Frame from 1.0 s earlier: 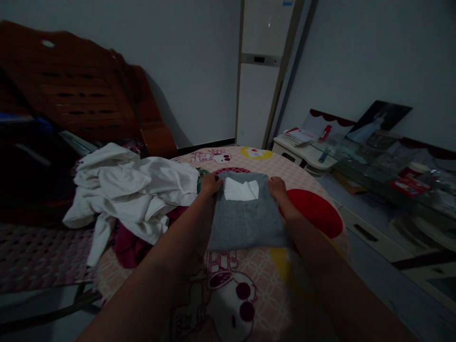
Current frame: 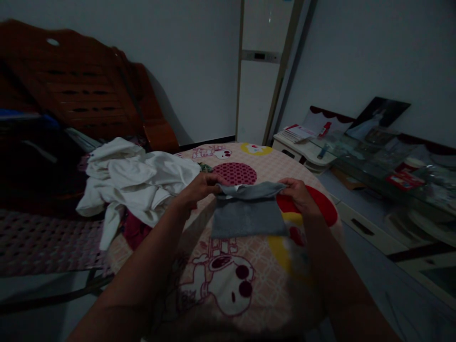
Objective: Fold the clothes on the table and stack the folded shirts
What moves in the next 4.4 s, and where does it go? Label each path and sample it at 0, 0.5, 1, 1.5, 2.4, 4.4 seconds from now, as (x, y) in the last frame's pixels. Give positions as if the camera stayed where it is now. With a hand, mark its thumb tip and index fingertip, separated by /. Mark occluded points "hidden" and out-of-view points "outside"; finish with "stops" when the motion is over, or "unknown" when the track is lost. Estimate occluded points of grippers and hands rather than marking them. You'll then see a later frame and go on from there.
left hand: (223, 192)/(227, 187) (223, 206)/(226, 206) (228, 195)/(231, 196) (242, 214)/(244, 196) (224, 193)/(225, 184) (226, 193)/(224, 187)
right hand: (279, 191)/(277, 186) (281, 204)/(278, 199) (277, 190)/(272, 191) (255, 209)/(250, 198) (266, 195)/(261, 189) (247, 188)/(252, 191)

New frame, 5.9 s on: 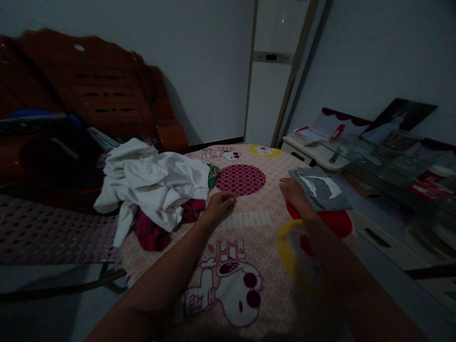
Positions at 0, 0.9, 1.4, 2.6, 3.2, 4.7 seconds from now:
white T-shirt with black lettering: (154, 173) (157, 175) (180, 175) (236, 188) (241, 190) (245, 194)
left hand: (236, 200)/(236, 199) (181, 186)/(175, 174) (235, 200)/(238, 182) (229, 203)/(231, 195) (228, 207)/(231, 191) (232, 209)/(231, 189)
right hand: (280, 185)/(277, 181) (257, 196)/(254, 192) (245, 201)/(242, 191) (297, 184)/(297, 179) (308, 184)/(308, 181) (270, 195)/(271, 192)

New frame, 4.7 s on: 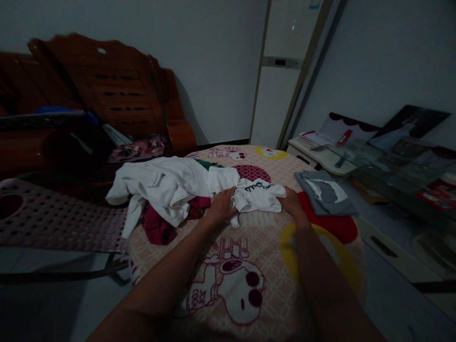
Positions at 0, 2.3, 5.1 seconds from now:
left hand: (236, 208)/(235, 188) (221, 184)/(220, 188) (218, 184)/(218, 188)

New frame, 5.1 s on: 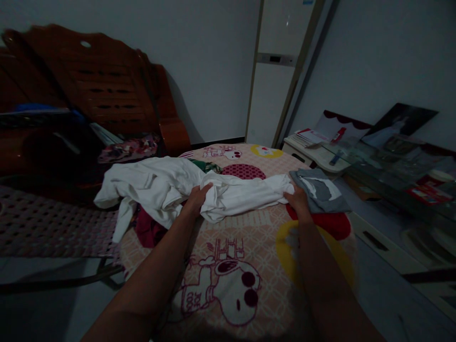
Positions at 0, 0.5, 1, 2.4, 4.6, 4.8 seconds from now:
white T-shirt with black lettering: (246, 194) (245, 194) (248, 190) (242, 178) (253, 194) (253, 195)
left hand: (213, 184)/(212, 188) (214, 184)/(214, 188) (199, 168)/(202, 171) (217, 200)/(209, 207) (195, 227)/(200, 226) (197, 228)/(200, 229)
right hand: (284, 191)/(286, 186) (282, 190)/(288, 187) (310, 174)/(309, 170) (281, 199)/(278, 196) (344, 197)/(342, 194) (344, 200)/(343, 196)

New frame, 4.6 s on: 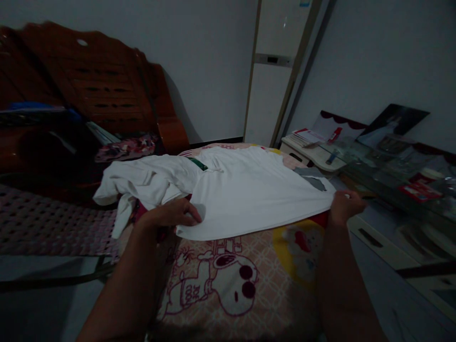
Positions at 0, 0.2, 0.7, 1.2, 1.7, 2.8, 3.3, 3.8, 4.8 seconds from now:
white T-shirt with black lettering: (251, 192) (251, 193) (248, 195) (251, 192) (253, 192) (260, 190) (264, 190) (265, 191) (269, 190)
left hand: (194, 224)/(199, 223) (196, 225)/(199, 226) (198, 227)/(200, 228) (201, 187)/(203, 186) (198, 182)/(202, 180) (210, 167)/(206, 163) (209, 141)/(211, 141) (229, 145)/(230, 142) (225, 185)/(223, 190)
right hand: (340, 194)/(337, 192) (339, 197)/(338, 194) (280, 188)/(275, 188) (225, 228)/(221, 226) (189, 235)/(181, 234) (228, 221)/(230, 221) (246, 214)/(241, 210) (262, 222)/(250, 214) (231, 238)/(237, 232)

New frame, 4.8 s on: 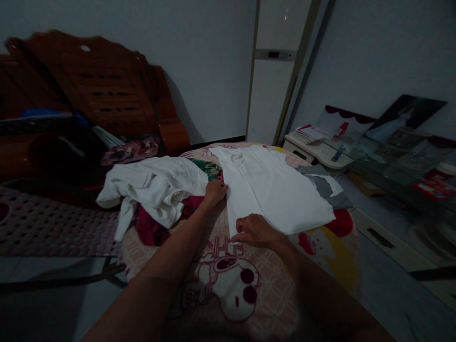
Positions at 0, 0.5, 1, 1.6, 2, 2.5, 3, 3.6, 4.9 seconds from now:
white T-shirt with black lettering: (271, 190) (269, 191) (265, 192) (262, 194) (263, 196) (263, 195) (264, 195) (262, 198) (268, 196)
left hand: (226, 186)/(225, 191) (224, 181)/(225, 174) (219, 180)/(222, 171) (230, 186)/(231, 176) (243, 198)/(241, 187) (249, 208)/(251, 192) (263, 231)/(270, 213) (240, 199)/(241, 187) (245, 204)/(251, 194)
right hand: (233, 240)/(239, 234) (229, 243)/(226, 242) (221, 248)/(218, 246) (243, 211)/(242, 216) (314, 200)/(314, 199) (314, 205)/(311, 203) (320, 206)/(319, 204) (257, 182)/(254, 184) (247, 171)/(245, 166)

